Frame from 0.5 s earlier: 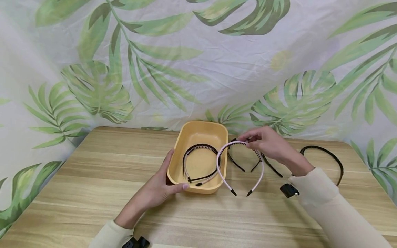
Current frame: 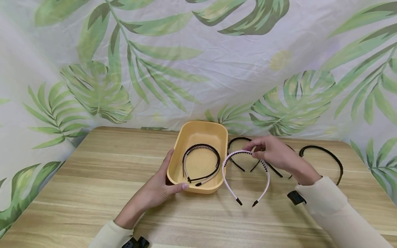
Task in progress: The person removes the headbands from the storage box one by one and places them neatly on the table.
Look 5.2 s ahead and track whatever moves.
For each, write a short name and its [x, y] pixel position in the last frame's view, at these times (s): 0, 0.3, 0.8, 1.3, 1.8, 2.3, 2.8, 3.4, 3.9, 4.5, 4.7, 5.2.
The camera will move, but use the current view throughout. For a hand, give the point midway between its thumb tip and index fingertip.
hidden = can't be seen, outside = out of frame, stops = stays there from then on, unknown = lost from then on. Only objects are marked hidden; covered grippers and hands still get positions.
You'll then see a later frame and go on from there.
light pink toothed headband: [244, 152] [246, 156] [248, 162] [247, 169] [247, 173] stops
right hand: [239, 152] [241, 157] [244, 163] [242, 170] [241, 173] [241, 175] [242, 175] [243, 174] [242, 174] [243, 171] [242, 169] [239, 167]

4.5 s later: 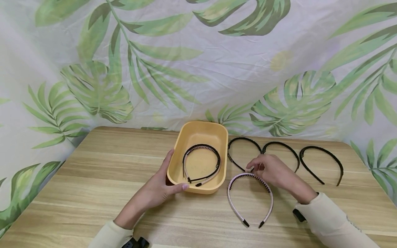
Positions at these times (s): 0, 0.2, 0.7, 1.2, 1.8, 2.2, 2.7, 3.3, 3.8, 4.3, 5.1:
right hand: [243, 171] [242, 170] [239, 168] [236, 164] [229, 160] [222, 156] [212, 150] [204, 146] [199, 142] [195, 140] [193, 141]

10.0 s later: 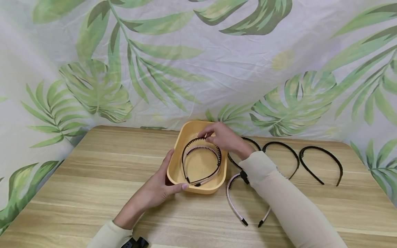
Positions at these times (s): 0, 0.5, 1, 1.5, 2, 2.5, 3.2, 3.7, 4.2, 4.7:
black toothed headband: [202, 138] [204, 133] [213, 129] [226, 130] [240, 135] [256, 145] [276, 161] [288, 171] [291, 176] [292, 177]
right hand: [195, 138] [198, 134] [206, 130] [219, 130] [233, 135] [246, 145] [262, 160] [270, 171] [272, 176] [272, 177]

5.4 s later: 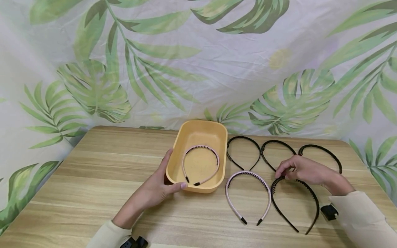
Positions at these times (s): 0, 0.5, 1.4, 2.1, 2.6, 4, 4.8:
right hand: [271, 177] [271, 177] [271, 175] [265, 173] [257, 168] [225, 153] [206, 142]

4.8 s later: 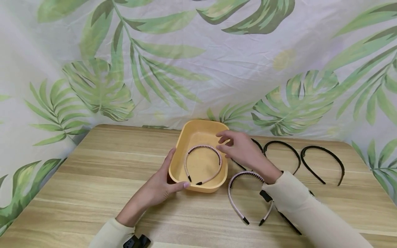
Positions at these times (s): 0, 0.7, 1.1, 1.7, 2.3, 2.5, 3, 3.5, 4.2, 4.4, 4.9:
right hand: [209, 141] [200, 140] [200, 142] [200, 143] [199, 145] stops

